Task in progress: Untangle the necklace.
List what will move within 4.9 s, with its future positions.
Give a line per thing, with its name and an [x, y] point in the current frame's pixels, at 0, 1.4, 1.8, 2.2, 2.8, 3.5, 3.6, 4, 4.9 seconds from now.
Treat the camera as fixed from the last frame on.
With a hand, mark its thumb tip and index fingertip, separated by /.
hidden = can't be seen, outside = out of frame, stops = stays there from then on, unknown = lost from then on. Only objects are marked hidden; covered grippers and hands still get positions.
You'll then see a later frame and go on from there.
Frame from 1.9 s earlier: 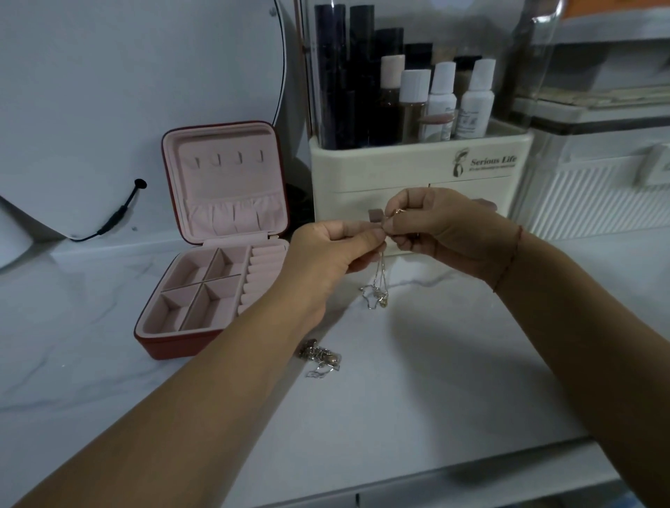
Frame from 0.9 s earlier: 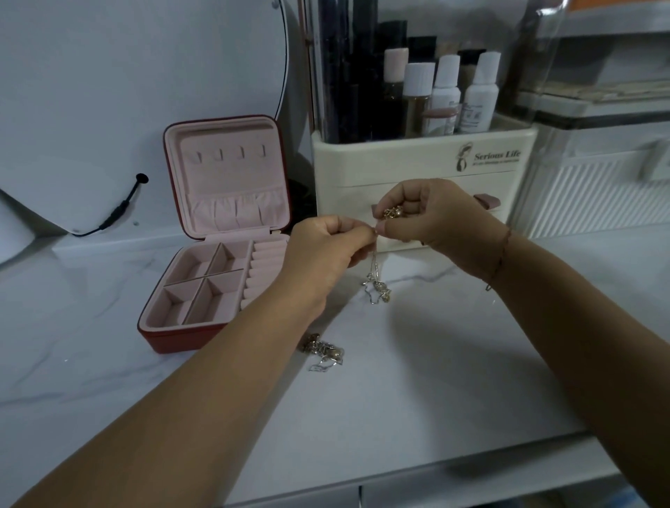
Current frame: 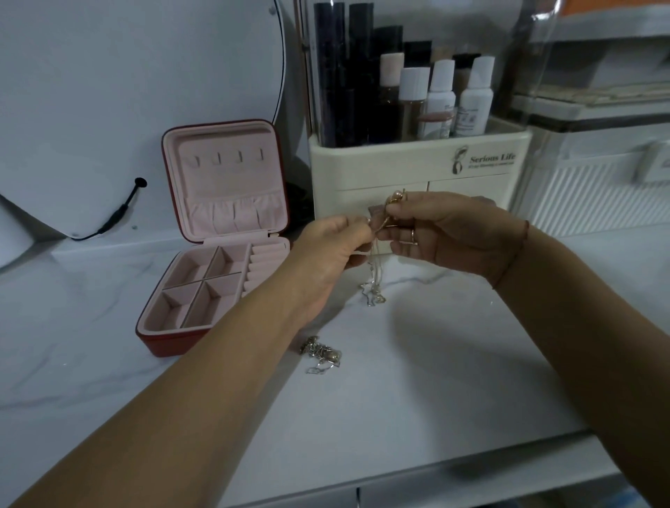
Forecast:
tangled thin chain necklace with gold pendants: [375, 257] [405, 228] [398, 234] [378, 216] [378, 217] [374, 212] [373, 213] [395, 223] [431, 236]
left hand: [376, 230]/[379, 234] [395, 252]/[406, 255] [394, 244]/[393, 248] [337, 197]/[338, 205] [338, 192]/[338, 211] [323, 225]/[315, 224] [316, 235]/[314, 225] [346, 265]/[372, 233] [397, 243]/[430, 255]
right hand: [383, 211]/[373, 219] [422, 151]/[417, 168] [419, 155]/[422, 174] [417, 177]/[413, 191] [415, 185]/[415, 196] [417, 181]/[421, 193] [419, 177]/[421, 187] [442, 147]/[435, 155] [450, 146]/[445, 154]

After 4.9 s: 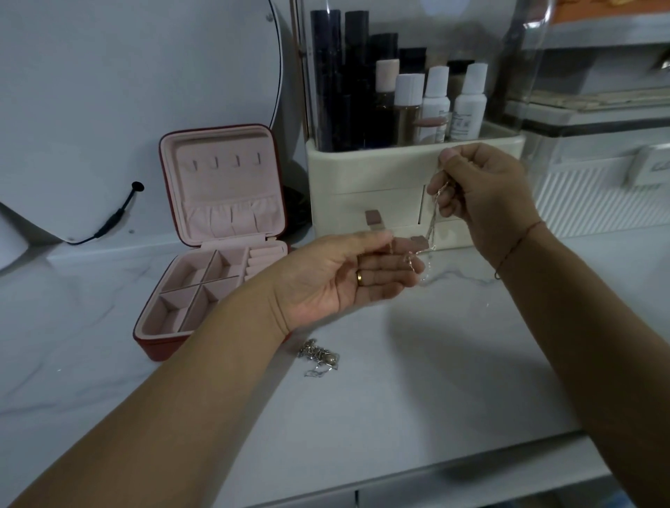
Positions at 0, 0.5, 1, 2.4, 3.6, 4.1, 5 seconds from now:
tangled thin chain necklace with gold pendants: [427, 239] [394, 260] [388, 267] [432, 266] [429, 233] [417, 218] [367, 273]
left hand: [394, 246]/[426, 257] [378, 237]/[386, 219] [363, 229]/[371, 213] [374, 277]/[388, 266] [294, 178]/[304, 181] [283, 188]/[291, 202] [369, 223]/[376, 228]
right hand: [445, 151]/[440, 158] [392, 205]/[390, 213] [371, 233]/[369, 235] [449, 165]/[412, 125] [437, 185]/[400, 148] [433, 165]/[430, 157] [370, 225]/[361, 212]

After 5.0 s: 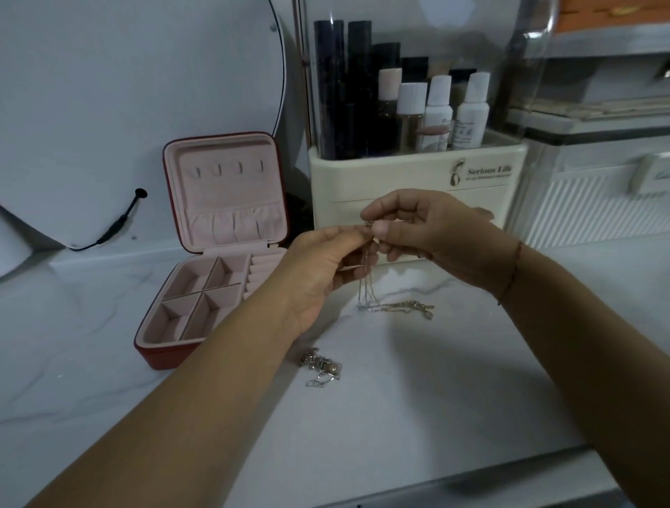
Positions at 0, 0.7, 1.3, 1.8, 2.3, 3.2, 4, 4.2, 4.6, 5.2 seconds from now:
tangled thin chain necklace with gold pendants: [370, 281] [363, 268] [391, 258] [364, 212] [372, 203] [378, 268] [364, 259] [366, 247] [370, 241] [366, 261]
left hand: [371, 231]/[379, 236] [362, 218]/[372, 230] [380, 239]/[383, 250] [292, 186]/[296, 195] [298, 183]/[303, 196] [376, 235]/[378, 229] [343, 203]/[345, 226] [336, 195]/[335, 220] [336, 196]/[345, 207] [347, 201]/[356, 204]
right hand: [372, 233]/[364, 220] [381, 238]/[371, 239] [411, 181]/[405, 191] [405, 194]/[409, 203] [437, 167]/[441, 179] [378, 217]/[376, 219] [389, 205]/[389, 216] [398, 189]/[388, 210] [410, 178]/[387, 196] [388, 207]/[373, 221]

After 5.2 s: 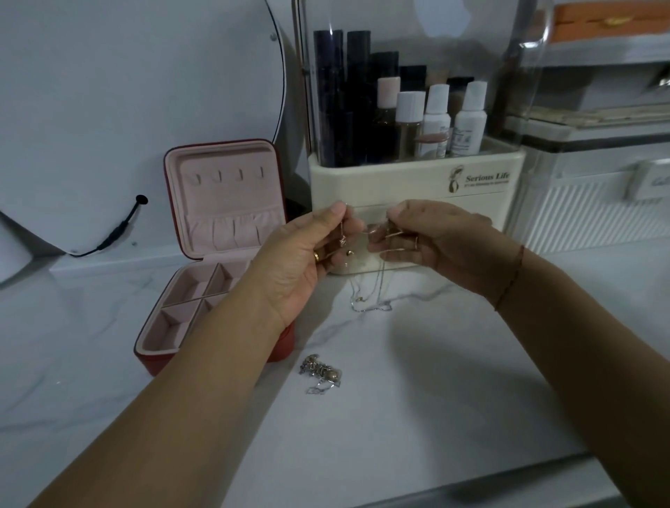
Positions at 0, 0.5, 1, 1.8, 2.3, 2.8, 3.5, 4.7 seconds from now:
tangled thin chain necklace with gold pendants: [365, 267] [363, 266] [364, 275] [374, 271] [377, 282] [373, 285] [371, 288] [375, 250]
left hand: [346, 208]/[355, 211] [348, 210]/[361, 209] [347, 210]/[358, 208] [344, 209]/[356, 222] [358, 225]/[365, 227] [358, 225]/[359, 233] [353, 212]/[350, 236] [319, 196]/[323, 210]
right hand: [387, 213]/[372, 227] [371, 238]/[370, 244] [361, 261]/[357, 258] [373, 226]/[370, 238] [377, 230]/[373, 237] [361, 252]/[368, 256] [376, 251]/[376, 255] [432, 196]/[429, 192]

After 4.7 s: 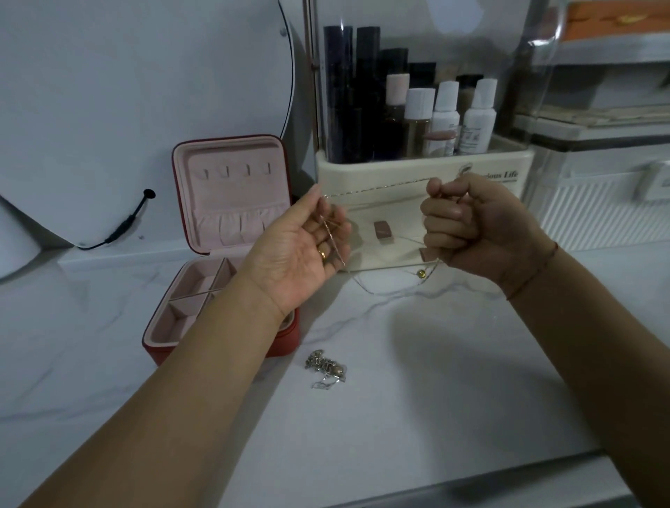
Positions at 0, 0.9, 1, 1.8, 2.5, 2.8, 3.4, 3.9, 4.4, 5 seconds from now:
tangled thin chain necklace with gold pendants: [382, 246] [404, 246] [405, 249] [419, 270] [416, 262] [416, 260] [408, 270] [388, 261] [411, 253] [431, 278]
left hand: [327, 191]/[331, 206] [368, 261]/[382, 252] [374, 254]/[386, 249] [394, 269]/[415, 257] [397, 278]/[408, 277] [392, 281]/[403, 289] [379, 235]/[392, 242] [342, 213]/[358, 222] [353, 230]/[360, 234] [367, 239]/[375, 244]
right hand: [440, 193]/[437, 189] [460, 151]/[453, 162] [458, 156]/[450, 168] [456, 169]/[461, 192] [473, 152]/[471, 173] [474, 154]/[473, 174] [470, 142]/[474, 185] [433, 188]/[428, 205] [481, 181]/[476, 197] [502, 218]/[487, 229]

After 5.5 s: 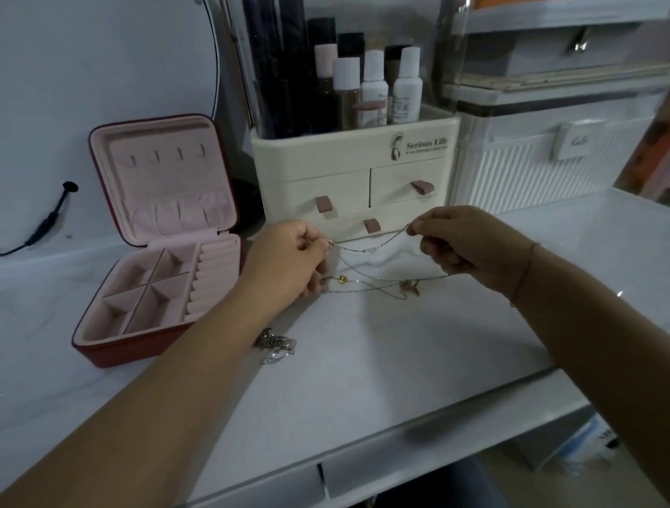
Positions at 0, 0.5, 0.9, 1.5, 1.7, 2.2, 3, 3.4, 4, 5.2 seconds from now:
tangled thin chain necklace with gold pendants: [377, 274] [382, 281] [388, 283] [383, 280] [384, 283] [414, 255] [396, 221] [369, 223] [372, 234] [370, 233]
left hand: [321, 239]/[328, 247] [360, 270]/[347, 265] [350, 286]/[352, 284] [302, 249]/[320, 236] [301, 300]/[336, 298] [343, 329]/[363, 338] [344, 165]/[365, 189] [289, 123]/[307, 146] [316, 105]/[335, 132] [316, 154]/[338, 206]
right hand: [416, 226]/[408, 237] [405, 231]/[399, 241] [405, 232]/[401, 240] [414, 221]/[410, 229] [422, 206]/[426, 214] [430, 97]/[406, 116] outside/[397, 4] [448, 157]/[442, 163] [395, 236]/[390, 243] [385, 227]/[378, 230]

